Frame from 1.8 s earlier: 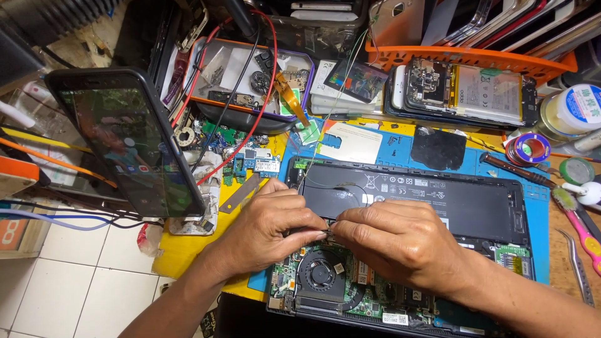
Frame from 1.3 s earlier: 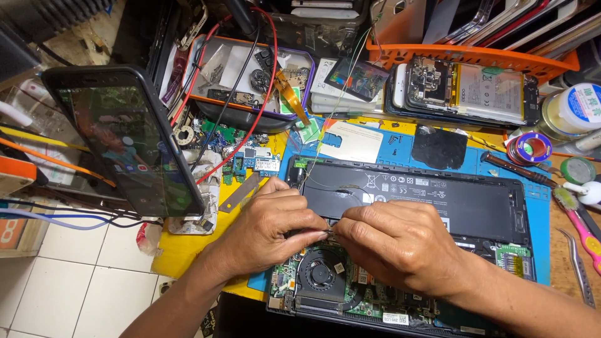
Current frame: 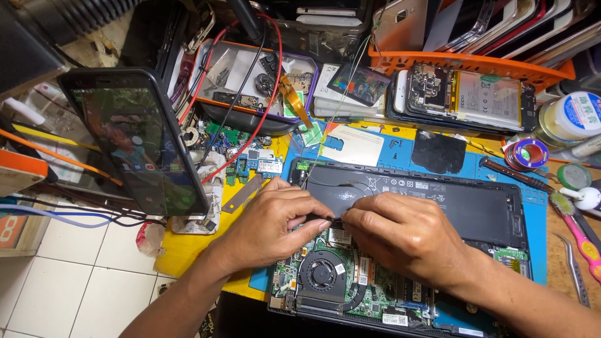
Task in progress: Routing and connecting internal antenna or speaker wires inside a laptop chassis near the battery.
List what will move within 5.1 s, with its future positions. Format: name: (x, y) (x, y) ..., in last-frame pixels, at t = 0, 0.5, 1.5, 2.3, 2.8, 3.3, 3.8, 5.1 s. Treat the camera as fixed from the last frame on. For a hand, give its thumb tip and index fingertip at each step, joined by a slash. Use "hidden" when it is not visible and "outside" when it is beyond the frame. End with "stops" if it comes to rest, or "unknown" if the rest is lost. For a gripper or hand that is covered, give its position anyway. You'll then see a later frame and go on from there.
thin pale lead wire with red clip: (315, 160) (315, 159) (317, 164) (316, 166) (315, 170) (314, 171) (314, 172) (315, 178)
left hand: (329, 224)/(330, 223) (332, 217)/(325, 225) (334, 217)/(326, 220) (334, 230)/(338, 214) (333, 231)/(341, 220) (335, 231)/(343, 219) (336, 231)/(341, 220) (301, 207)/(296, 154)
right hand: (350, 228)/(346, 218) (350, 224)/(348, 215) (349, 222)/(344, 210) (350, 215)/(348, 207) (352, 213)/(347, 202) stops

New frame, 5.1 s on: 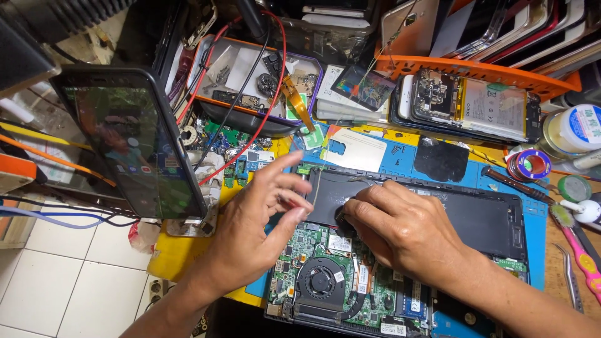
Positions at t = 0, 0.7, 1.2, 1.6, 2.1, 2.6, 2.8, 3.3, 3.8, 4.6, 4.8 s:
thin pale lead wire with red clip: (317, 183) (318, 175) (317, 174) stops
left hand: (302, 212)/(299, 158) (316, 209)/(314, 195) (322, 215)/(325, 213) (335, 217)/(329, 214) stops

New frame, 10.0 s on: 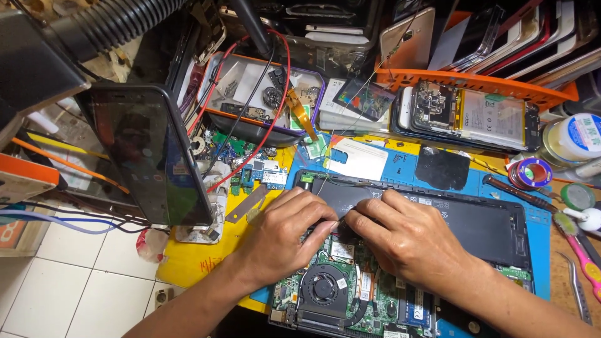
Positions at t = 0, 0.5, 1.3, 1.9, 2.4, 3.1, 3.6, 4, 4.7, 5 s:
thin dark lead wire with black clip: (347, 185) (348, 186) (349, 185) (348, 188) (348, 189) (342, 194) (340, 194) stops
black battery connector cable: (345, 232) (346, 232) (350, 231) (351, 231) (351, 232) (353, 226) (354, 224) (353, 229) stops
right hand: (362, 224)/(351, 217) (361, 225)/(351, 218) (360, 222)/(355, 217) (358, 225)/(354, 217) (357, 225)/(353, 217) (360, 216)/(350, 205) (360, 217)/(351, 201) (356, 219)/(350, 211) (357, 219)/(348, 212) (355, 223)/(346, 213)

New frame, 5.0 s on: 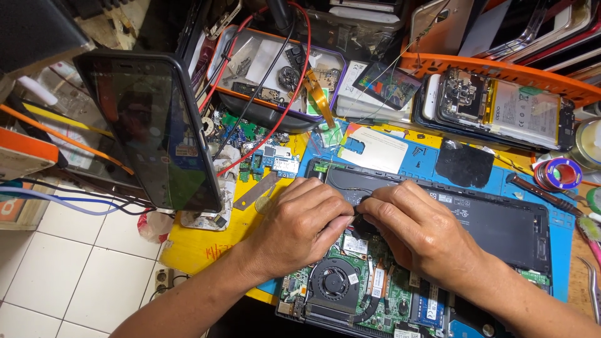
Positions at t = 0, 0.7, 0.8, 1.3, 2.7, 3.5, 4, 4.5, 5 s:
thin dark lead wire with black clip: (353, 189) (353, 187) (354, 187) (354, 188) (392, 146) stops
thin pale lead wire with red clip: (328, 171) (328, 169) (328, 169) (333, 168) (319, 130) (294, 166) stops
black battery connector cable: (363, 224) (363, 224) (363, 224) (359, 221) (336, 222) (349, 218) (343, 231) stops
left hand: (353, 217)/(349, 215) (353, 217)/(349, 215) (352, 217)/(349, 215) (354, 217)/(348, 217) (314, 150)/(316, 143) (310, 227)/(317, 207) (309, 231)/(307, 216) (310, 237)/(307, 218) (307, 236)/(306, 219)
right hand: (372, 217)/(362, 207) (375, 215)/(362, 206) (374, 215)/(363, 207) (374, 215)/(364, 204) (486, 182)/(473, 171) (354, 251)/(356, 226) (337, 244)/(333, 235) (335, 245)/(334, 238) (331, 238)/(342, 241)

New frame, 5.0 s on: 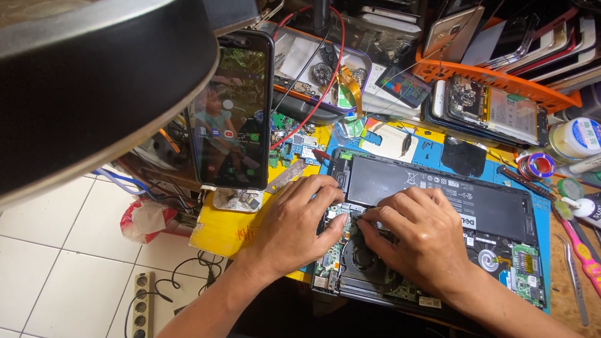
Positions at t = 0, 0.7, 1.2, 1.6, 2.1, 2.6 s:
black battery connector cable: (358, 217) (353, 216) (352, 216) (349, 208) stops
left hand: (341, 215)/(340, 200) (349, 220)/(348, 218) (354, 227)/(350, 221) (354, 223)/(344, 225) (340, 221)/(343, 200) (338, 222)/(345, 202)
right hand: (361, 218)/(372, 220) (357, 218)/(366, 219) (369, 228)/(361, 212) (360, 210)/(359, 195) stops

